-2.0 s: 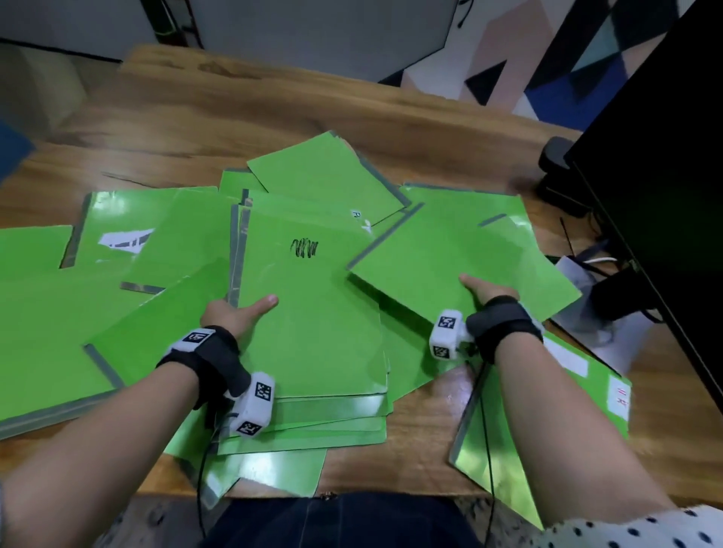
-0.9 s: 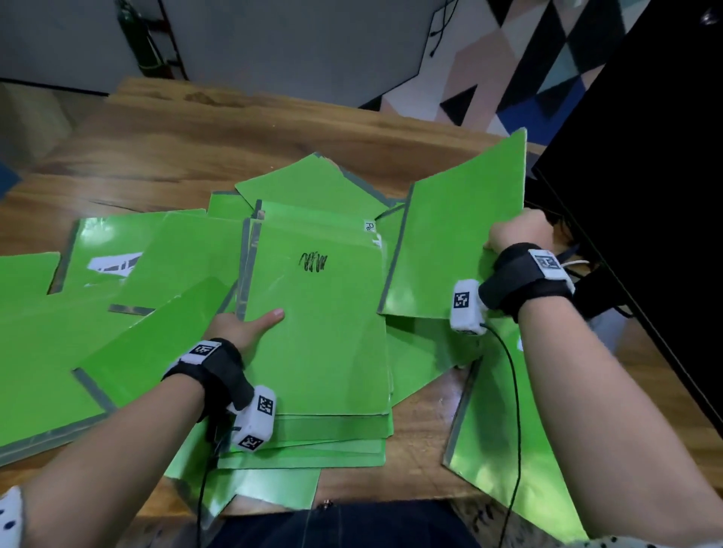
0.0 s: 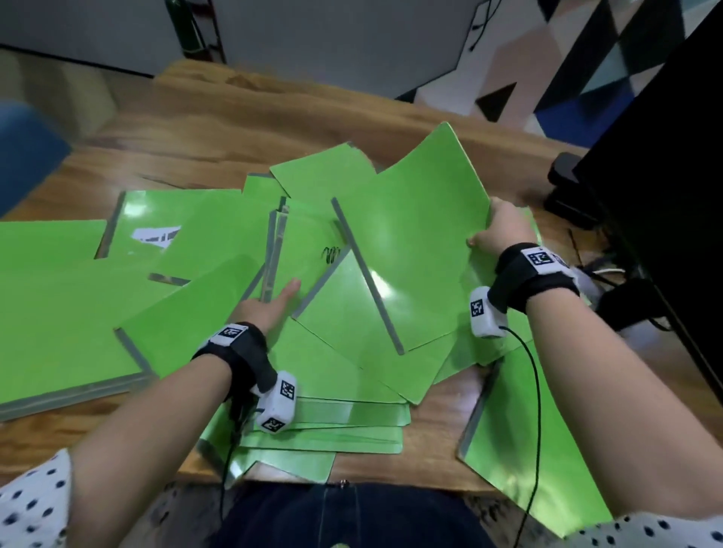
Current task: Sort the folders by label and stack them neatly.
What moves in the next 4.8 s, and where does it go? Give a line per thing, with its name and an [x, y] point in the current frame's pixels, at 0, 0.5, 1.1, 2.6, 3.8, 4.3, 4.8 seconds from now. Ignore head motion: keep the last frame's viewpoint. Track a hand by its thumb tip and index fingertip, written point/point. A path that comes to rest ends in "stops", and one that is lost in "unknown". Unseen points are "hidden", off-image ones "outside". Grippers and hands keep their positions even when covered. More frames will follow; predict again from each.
stack of green folders: [316, 367] [322, 375] [324, 352] [340, 318] [339, 331] stops
pair of plain green folders: [416, 243] [405, 254] [381, 304] [343, 319] [340, 329] [294, 327] hidden
green folders with scribbled-out label: [538, 286] [538, 286] [538, 286] [463, 255] [492, 246] [400, 323] [364, 321]
left hand: [294, 280]/[267, 311] [307, 303]/[267, 318] [318, 298]/[280, 311] [302, 287]/[274, 314] [304, 302]/[271, 326] [307, 279]/[279, 311] [322, 320]/[282, 334]
right hand: [468, 242]/[479, 209] [459, 248]/[476, 224] [424, 309]/[451, 304] [491, 257]/[525, 254] [516, 276]/[515, 292] [440, 315]/[453, 300] [401, 331]/[417, 309]

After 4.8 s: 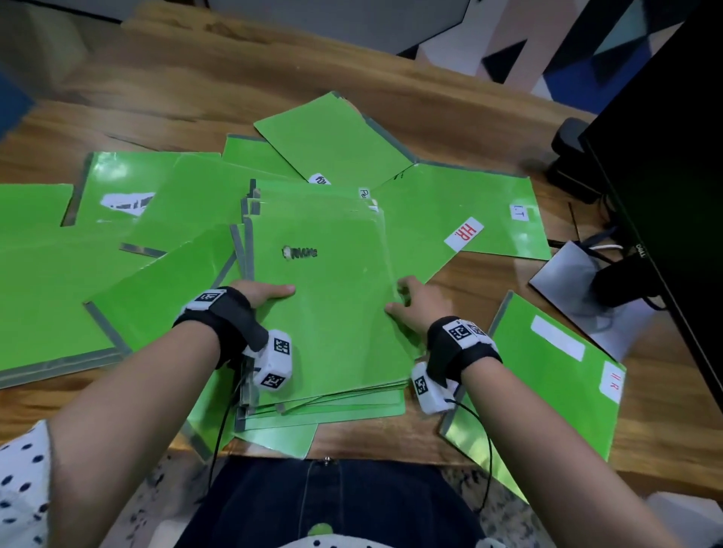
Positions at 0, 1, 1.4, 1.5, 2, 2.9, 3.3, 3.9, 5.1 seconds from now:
stack of green folders: [323, 307] [324, 308] [315, 304] [313, 304] [308, 298] [292, 303] [302, 311] [310, 324] [310, 321]
green folders with scribbled-out label: [330, 303] [326, 306] [314, 307] [314, 306] [308, 298] [294, 306] [302, 313] [310, 324] hidden
green HR folder with blank white label: [540, 390] [480, 345] [429, 327] [431, 326] [433, 308] [368, 224] [431, 213] [415, 185] [301, 339]
green folder with red HR label: [420, 224] [420, 224] [420, 224] [420, 224] [420, 224] [431, 200] [391, 197] [326, 192] hidden
left hand: [303, 295]/[265, 308] [297, 296]/[259, 306] [293, 294]/[257, 303] [292, 293]/[254, 300] [288, 284]/[240, 274] [259, 295]/[220, 310] [264, 306]/[233, 309] [276, 274]/[248, 290] [272, 296]/[235, 306]
right hand: [388, 306]/[405, 284] [437, 285]/[439, 291] [394, 287]/[421, 271] [437, 308]/[497, 291] [453, 299]/[484, 308] [420, 281]/[425, 261] [487, 217]/[496, 215] [465, 191]/[486, 168] [404, 253]/[408, 256]

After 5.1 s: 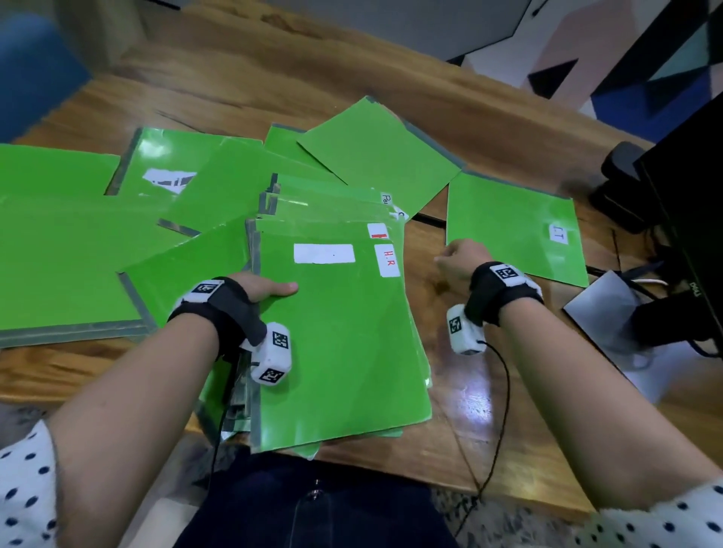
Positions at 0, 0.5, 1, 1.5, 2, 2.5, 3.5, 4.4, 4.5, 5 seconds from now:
stack of green folders: [333, 319] [331, 318] [331, 319] [334, 320] [334, 326] [331, 322] [332, 322] [332, 316] [334, 318] [330, 334]
green HR folder with blank white label: [337, 337] [332, 333] [332, 332] [334, 335] [336, 340] [331, 336] [332, 336] [333, 332] [334, 331] [329, 355]
green folder labeled Security: [378, 155] [378, 155] [366, 162] [456, 108] [500, 217] [494, 207] [528, 189] [466, 147] [436, 126] [364, 126]
green folder labeled IT: [514, 228] [514, 228] [514, 228] [514, 228] [514, 228] [514, 228] [479, 205] [418, 180] [383, 191] [355, 294]
right hand: [437, 262]/[440, 266] [412, 213]/[418, 215] [404, 238]/[403, 221] [503, 174]/[503, 167] [481, 245]/[517, 231] [398, 277]/[421, 240] [501, 223]/[500, 213] [443, 234]/[443, 227] [423, 248]/[423, 239] [404, 285]/[412, 293]

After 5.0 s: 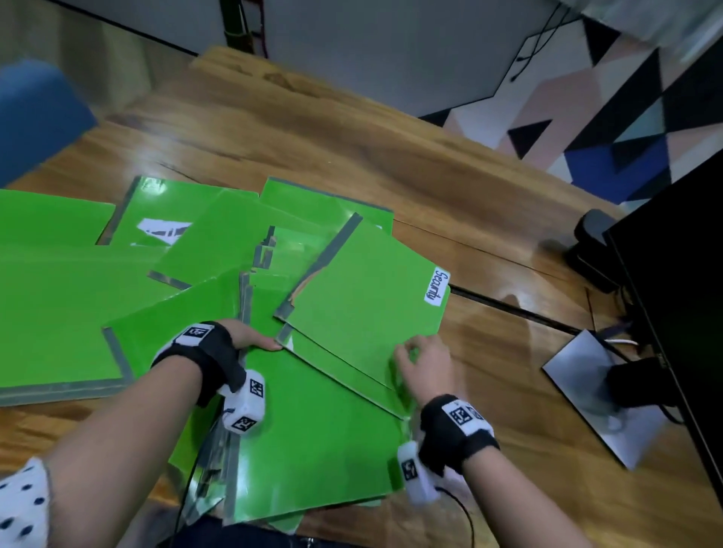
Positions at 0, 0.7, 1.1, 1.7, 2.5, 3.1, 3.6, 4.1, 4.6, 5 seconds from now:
stack of green folders: [316, 395] [311, 386] [330, 377] [341, 358] [390, 379] [385, 369] [389, 376] [392, 371] [391, 374] [390, 400]
green HR folder with blank white label: [314, 418] [277, 416] hidden hidden hidden hidden hidden hidden hidden hidden
green folder labeled Security: [367, 299] [385, 321] [338, 377] [342, 362] [393, 364] [388, 354] [405, 352] [396, 353] [400, 357] [417, 402]
green folder labeled IT: [345, 367] [379, 418] hidden hidden hidden hidden hidden hidden hidden hidden
green folder with black H.R label: hidden hidden hidden hidden [266, 401] [255, 374] [286, 288] [256, 364] [310, 311] [401, 284]
plain green folder with grey spine: [169, 322] [169, 322] [169, 322] [169, 322] [169, 322] [169, 322] [169, 322] [119, 338] [278, 190] hidden
left hand: [280, 350]/[246, 342] [279, 304]/[251, 317] [307, 339]/[249, 342] [320, 319]/[264, 314] [257, 355]/[215, 338] [255, 273]/[257, 271] [225, 254]/[191, 249] [189, 367]/[164, 378] [273, 258]/[260, 237] [379, 220]/[370, 204]
right hand: [391, 349]/[399, 355] [441, 352]/[442, 334] [393, 382]/[406, 368] [403, 353]/[420, 347] [428, 359]/[443, 377] [423, 345]/[450, 363] [422, 350]/[448, 369] [421, 354]/[455, 370] [422, 356]/[452, 372] [450, 342]/[446, 368]

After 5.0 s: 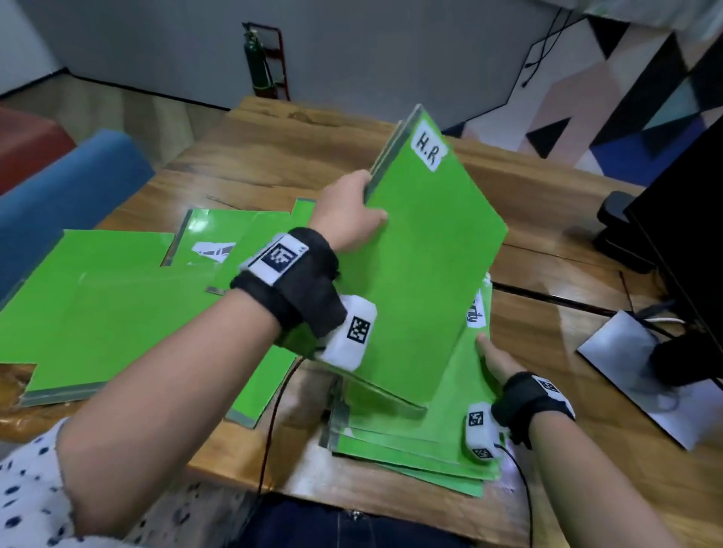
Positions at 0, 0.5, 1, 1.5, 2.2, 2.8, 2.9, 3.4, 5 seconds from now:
stack of green folders: [424, 390] [412, 363] stops
green folder labeled Security: [450, 390] [469, 342] hidden hidden hidden hidden hidden hidden hidden
green folder with black H.R label: [412, 260] [385, 361] [419, 372] stops
green folders with thick grey spines: [119, 330] [119, 330] [119, 330] [161, 318] [197, 345] [192, 306] [184, 302] [231, 227] [293, 231]
unlabeled green folder with grey spine: [264, 244] [264, 244] [264, 244] [264, 244] [264, 244] [264, 244] [264, 244] hidden [272, 202]
left hand: [387, 206]/[378, 193] [336, 330]/[316, 311] [342, 311]/[328, 311] [287, 339]/[237, 328] [200, 390]/[152, 351] [140, 286]/[100, 263] [147, 263]/[119, 239] [194, 159]/[211, 138] [304, 271]/[293, 272]
right hand: [475, 327]/[477, 357] [485, 324]/[480, 341] [451, 342]/[483, 357] [450, 345]/[481, 362] [448, 343]/[482, 359] [447, 343]/[482, 359] [449, 344]/[483, 358] [446, 344]/[478, 362] [445, 337]/[482, 357]

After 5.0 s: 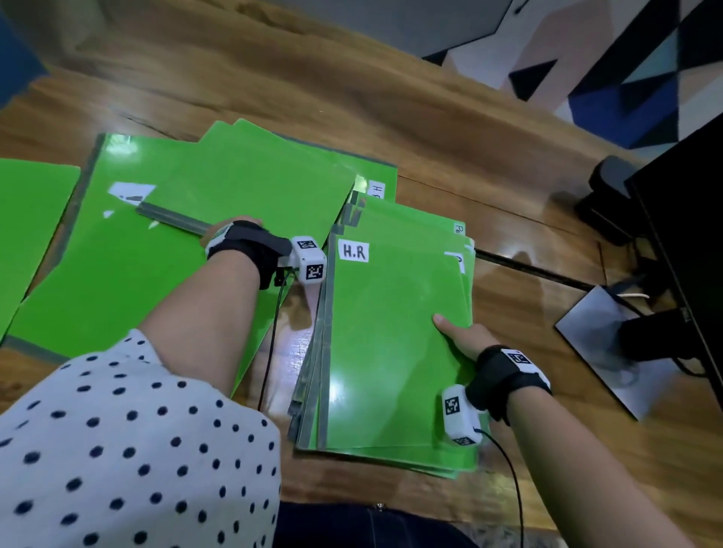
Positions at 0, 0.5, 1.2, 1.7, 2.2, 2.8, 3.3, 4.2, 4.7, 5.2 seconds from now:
green folder with black H.R label: [398, 348] [400, 347] [399, 344] [408, 418] [393, 420] hidden hidden hidden hidden hidden
green folders with thick grey spines: [254, 186] [260, 181] [231, 156] [339, 304] [353, 301] [395, 324] [395, 324] [400, 328] [399, 324] [396, 322]
plain bright green folder: [113, 299] [113, 299] [113, 299] [113, 299] [113, 299] [113, 299] [190, 311] [187, 282] [186, 243] [205, 260]
left hand: [265, 228]/[250, 226] [235, 227]/[221, 227] [233, 186]/[230, 196] [252, 285]/[262, 274] [265, 269]/[273, 266] [336, 303]/[328, 304] [248, 330]/[187, 301] [157, 299]/[95, 286] [127, 222]/[86, 204] [158, 254]/[86, 244]
right hand: [430, 315]/[463, 333] [432, 314]/[463, 333] [432, 314]/[461, 329] [457, 294]/[456, 314] [450, 296]/[458, 320] [434, 309]/[459, 330] [438, 314]/[465, 332] [438, 313]/[464, 332] [434, 313]/[454, 336] [435, 315]/[460, 339]

